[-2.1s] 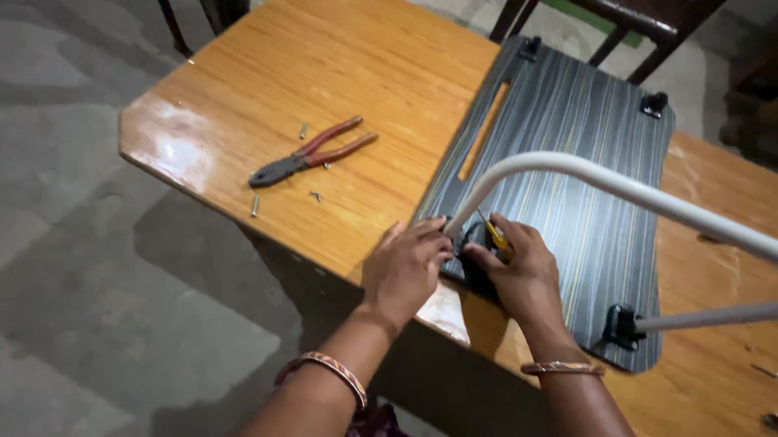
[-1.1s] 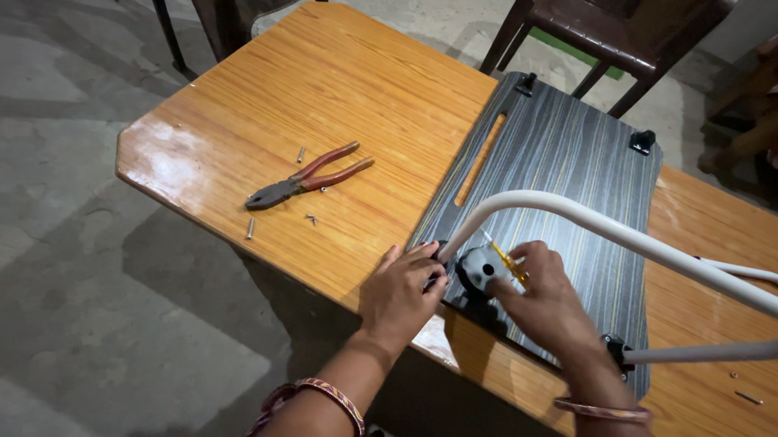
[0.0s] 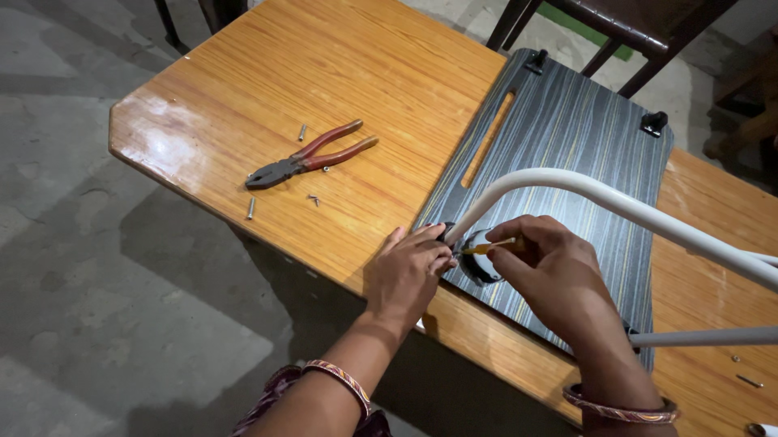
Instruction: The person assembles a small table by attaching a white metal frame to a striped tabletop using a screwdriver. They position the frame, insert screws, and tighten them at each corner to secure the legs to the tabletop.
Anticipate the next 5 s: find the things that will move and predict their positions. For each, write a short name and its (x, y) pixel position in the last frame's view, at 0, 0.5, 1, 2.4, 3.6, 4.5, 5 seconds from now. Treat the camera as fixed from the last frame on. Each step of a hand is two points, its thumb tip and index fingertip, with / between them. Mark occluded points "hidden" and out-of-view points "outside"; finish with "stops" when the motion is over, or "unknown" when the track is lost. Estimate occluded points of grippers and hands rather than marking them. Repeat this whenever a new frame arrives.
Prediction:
small yellow screwdriver: (489, 248) (484, 250) (481, 250) (480, 235) (482, 235) (478, 238) (475, 241)
right hand: (486, 253)/(490, 249) (484, 252)/(485, 248) (480, 251)/(481, 246) (496, 230)/(491, 213) (496, 231)/(490, 218) (494, 232)/(495, 221) (478, 230)/(495, 233)

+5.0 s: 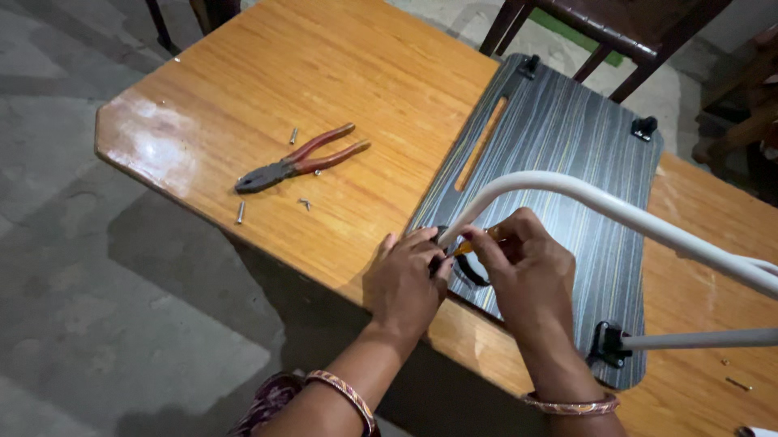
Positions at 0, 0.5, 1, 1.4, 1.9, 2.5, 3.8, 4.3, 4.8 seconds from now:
right hand: (472, 235)/(489, 237) (493, 238)/(486, 217) (493, 234)/(487, 226) (499, 233)/(492, 225) (500, 244)/(487, 231) (479, 236)/(488, 239) (492, 237)/(489, 240) (478, 237)/(485, 242) (466, 238)/(477, 234)

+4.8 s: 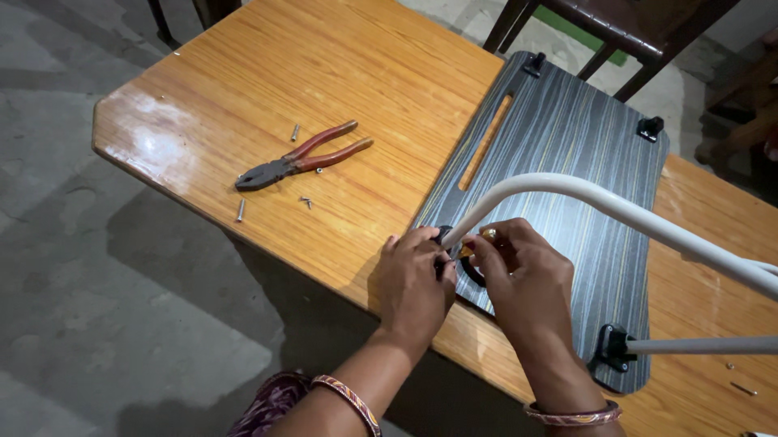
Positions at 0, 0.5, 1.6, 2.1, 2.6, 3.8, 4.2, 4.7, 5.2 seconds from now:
small yellow screwdriver: (469, 249) (503, 240) (487, 244) (485, 243) (480, 245) (472, 249) (477, 243) stops
left hand: (453, 264)/(446, 259) (450, 270)/(442, 262) (444, 279)/(443, 257) (446, 265)/(443, 255) (453, 267)/(446, 258) (452, 268)/(445, 255) (453, 269)/(441, 258) (457, 270)/(445, 253) (463, 265)/(450, 246)
right hand: (471, 240)/(482, 235) (515, 224)/(512, 229) (502, 232)/(500, 235) (501, 234)/(500, 232) (498, 243)/(493, 235) (485, 239)/(490, 225) (496, 238)/(488, 219) (494, 235)/(495, 233) (474, 241)/(488, 240)

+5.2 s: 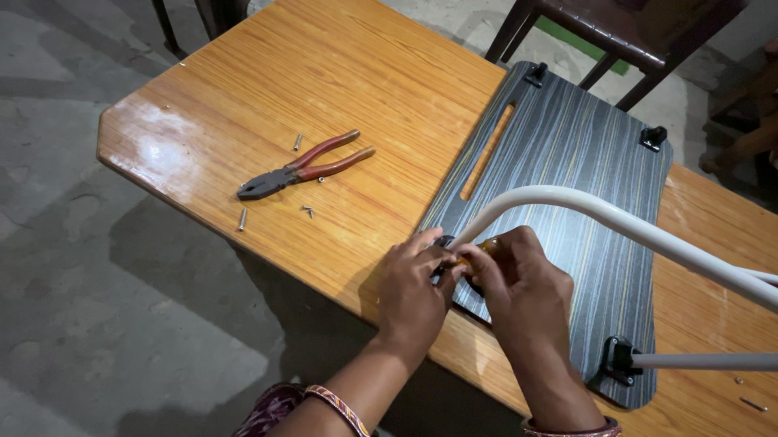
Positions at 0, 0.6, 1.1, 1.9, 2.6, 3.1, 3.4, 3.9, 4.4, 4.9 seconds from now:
left hand: (463, 275)/(450, 255) (443, 255)/(467, 246) (457, 272)/(470, 253) (472, 267)/(476, 252) (437, 285)/(440, 267) (443, 283)/(441, 277) (446, 279)/(439, 281) (446, 282)/(442, 274) stops
right hand: (474, 252)/(488, 251) (476, 252)/(493, 255) (476, 250)/(493, 254) (475, 253)/(482, 245) (491, 253)/(490, 246) (485, 258)/(486, 250) (486, 257)/(485, 248) (483, 249)/(491, 242) (494, 250)/(492, 242) (491, 253)/(492, 244)

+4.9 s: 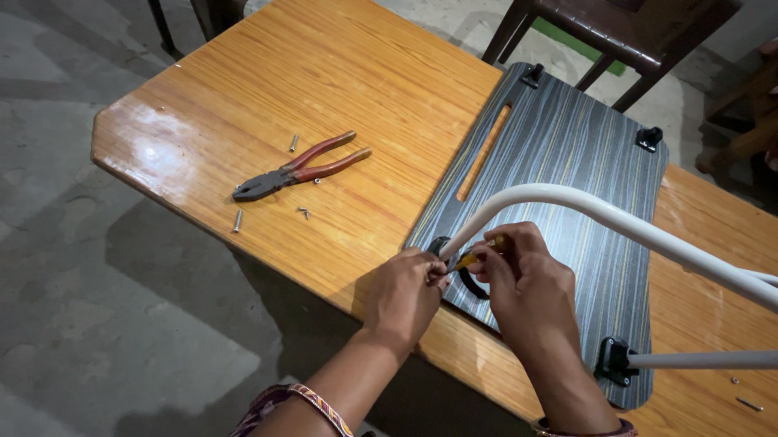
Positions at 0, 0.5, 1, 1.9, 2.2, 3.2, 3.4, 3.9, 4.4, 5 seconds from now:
right hand: (489, 253)/(490, 244) (488, 252)/(488, 242) (478, 250)/(488, 245) (487, 245)/(485, 239) (491, 243)/(490, 244) (492, 249)/(488, 237) (495, 247)/(492, 225) (489, 251)/(484, 238) (491, 251)/(487, 242) (485, 246)/(487, 227)

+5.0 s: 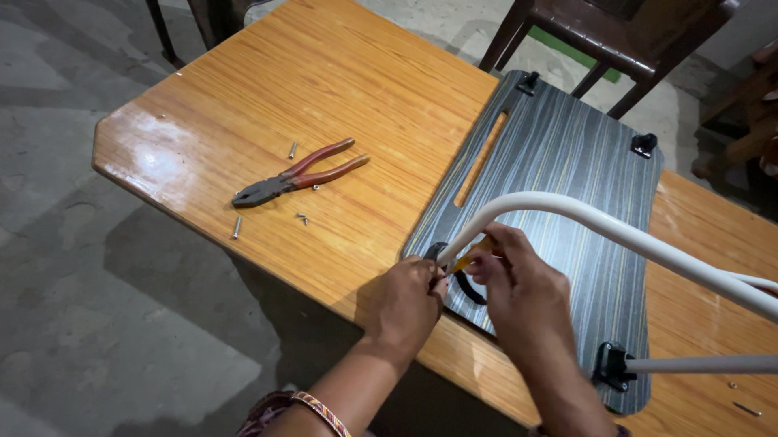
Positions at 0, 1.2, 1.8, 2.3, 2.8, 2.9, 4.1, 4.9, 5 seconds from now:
right hand: (483, 253)/(484, 233) (481, 250)/(492, 258) (487, 255)/(485, 245) (480, 261)/(487, 237) (477, 255)/(493, 259) (477, 254)/(494, 257) (482, 259)/(484, 239) (469, 261)/(482, 266) (465, 263)/(482, 268)

